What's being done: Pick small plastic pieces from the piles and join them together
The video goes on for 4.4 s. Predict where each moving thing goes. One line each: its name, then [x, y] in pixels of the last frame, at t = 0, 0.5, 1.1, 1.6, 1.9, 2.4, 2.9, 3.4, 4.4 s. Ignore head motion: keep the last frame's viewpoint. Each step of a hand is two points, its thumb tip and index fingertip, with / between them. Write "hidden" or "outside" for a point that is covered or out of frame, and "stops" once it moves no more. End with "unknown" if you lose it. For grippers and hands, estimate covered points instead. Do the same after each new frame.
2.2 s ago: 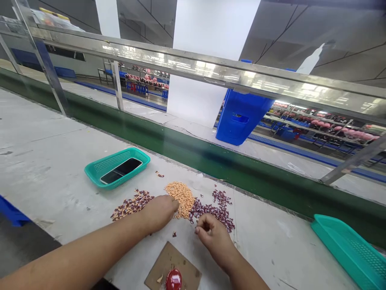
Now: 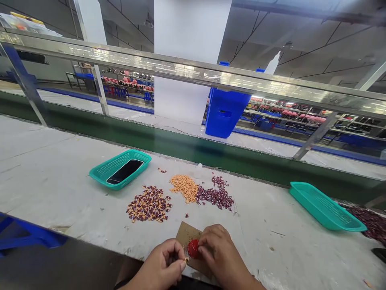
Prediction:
small orange plastic piece: [186, 260] [185, 260] [185, 255] [187, 263] [185, 251] hidden hidden hidden hidden
left hand: [187, 265]/[182, 263] [191, 261]/[183, 263] [190, 258]/[184, 263] [189, 263]/[182, 271] [180, 248]/[179, 256] [176, 202]/[176, 207] [184, 199]/[184, 204] [184, 199]/[184, 204] [196, 214]/[199, 217]
right hand: [202, 248]/[197, 251] [193, 256]/[192, 260] [190, 257]/[190, 262] [191, 265]/[190, 271] [193, 252]/[190, 246] [201, 204]/[199, 204] [201, 202]/[198, 204] [204, 201]/[201, 202] [196, 215]/[197, 220]

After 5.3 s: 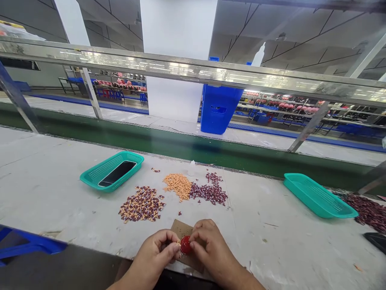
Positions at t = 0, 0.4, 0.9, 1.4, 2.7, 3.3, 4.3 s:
left hand: [182, 243]/[179, 251] [184, 247]/[180, 255] [185, 249]/[181, 257] [182, 247]/[180, 254] [163, 201]/[165, 205] [181, 200]/[182, 205] [191, 243]/[187, 245]
right hand: [193, 244]/[190, 248] [189, 243]/[188, 248] [184, 243]/[185, 250] [184, 245]/[184, 252] [202, 202]/[199, 204] [197, 201]/[195, 204] [190, 254]/[192, 260]

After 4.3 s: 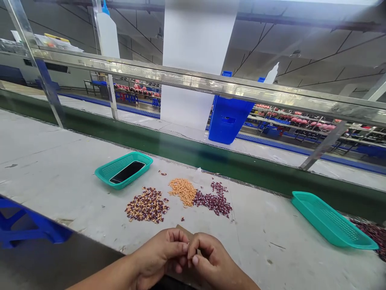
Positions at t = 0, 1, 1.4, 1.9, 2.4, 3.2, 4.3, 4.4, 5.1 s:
small orange plastic piece: hidden [180, 255] [181, 255] [182, 254] [183, 256] [181, 243] hidden hidden hidden
small purple plastic piece: hidden hidden [185, 253] [184, 253] [185, 256] [183, 243] hidden hidden hidden
left hand: [194, 247]/[189, 250] [185, 259]/[179, 257] [187, 258]/[179, 259] [185, 257]/[179, 260] [186, 258]/[178, 261] [183, 241]/[179, 247] [159, 203]/[163, 205] [165, 204]/[169, 206] [189, 210]/[191, 213]
right hand: [192, 259]/[193, 265] [191, 253]/[190, 257] [187, 252]/[186, 257] [187, 254]/[185, 258] [186, 257]/[186, 261] [184, 245]/[183, 249] [202, 207]/[197, 208] [200, 205]/[196, 207] [201, 211]/[201, 214]

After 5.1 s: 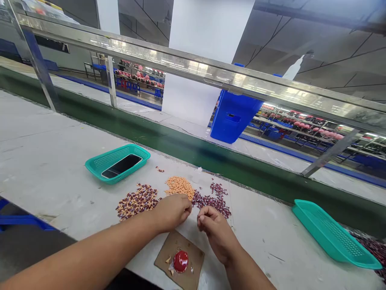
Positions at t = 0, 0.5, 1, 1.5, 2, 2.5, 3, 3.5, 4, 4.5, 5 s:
small orange plastic piece: hidden hidden hidden [185, 275] [182, 266] [171, 258] [172, 261] [175, 264] [175, 262] [177, 264] hidden
small purple plastic piece: [199, 217] [190, 257] hidden hidden hidden [191, 258] [186, 260] [181, 263] [180, 261] [179, 264] hidden
left hand: [186, 213]/[188, 217] [180, 255]/[185, 256] [185, 272]/[185, 268] [189, 279]/[183, 274] [187, 272]/[180, 271] [175, 261]/[170, 264] [175, 264]/[171, 266] [179, 267]/[173, 270] [179, 265]/[173, 266] [179, 268]/[173, 270] [177, 269]/[175, 273]
right hand: [199, 216]/[199, 220] [194, 258]/[190, 255] [194, 274]/[188, 269] [194, 279]/[188, 279] [192, 282]/[187, 274] [191, 262]/[187, 260] [192, 260]/[188, 263] [185, 263]/[183, 266] [183, 263]/[181, 265] [181, 266]/[180, 269] [180, 270]/[179, 272]

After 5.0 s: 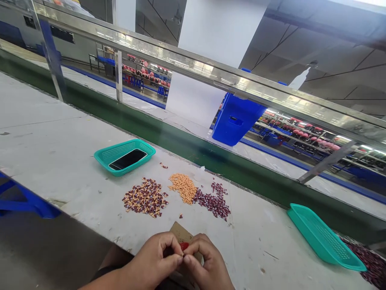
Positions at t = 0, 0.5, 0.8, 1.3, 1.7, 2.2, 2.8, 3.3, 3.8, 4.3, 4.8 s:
small orange plastic piece: hidden hidden hidden hidden hidden hidden [181, 252] [183, 254] [184, 255] [186, 257] [182, 245]
small purple plastic piece: hidden hidden hidden [211, 224] [203, 238] [191, 259] [188, 256] [186, 253] [186, 255] [187, 257] [183, 247]
left hand: [183, 257]/[180, 261] [158, 194]/[156, 199] [179, 199]/[182, 203] [186, 200]/[186, 202] [194, 229]/[200, 230] [183, 257]/[190, 260] [183, 258]/[179, 254] [188, 259]/[181, 256] [189, 261]/[181, 259] [186, 262]/[182, 264] [177, 244]/[179, 248]
right hand: [184, 258]/[183, 261] [221, 217]/[216, 218] [219, 215]/[215, 218] [212, 222]/[212, 227] [204, 243]/[201, 247] [194, 258]/[193, 263] [188, 253]/[188, 258] [188, 252]/[188, 259] [188, 253]/[187, 261] [189, 258]/[188, 265] [194, 244]/[192, 243]

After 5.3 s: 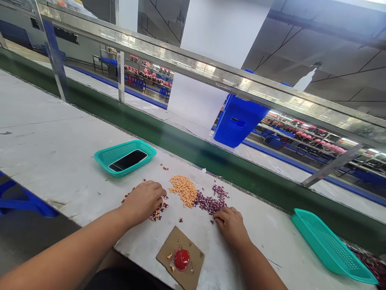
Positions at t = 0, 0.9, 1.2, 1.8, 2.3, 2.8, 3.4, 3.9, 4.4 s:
small purple plastic piece: hidden [212, 218] [208, 226] [217, 227] hidden hidden hidden hidden hidden
left hand: [161, 198]/[166, 199] [185, 207]/[186, 202] [190, 210]/[190, 202] [196, 227]/[200, 228] [205, 238]/[204, 240] [209, 238]/[210, 241] unknown
right hand: [217, 218]/[212, 220] [216, 225]/[209, 222] [212, 230]/[206, 228] [218, 230]/[215, 227] [224, 244]/[220, 241] [256, 245]/[253, 240] [251, 250]/[247, 246] outside/[222, 286] outside

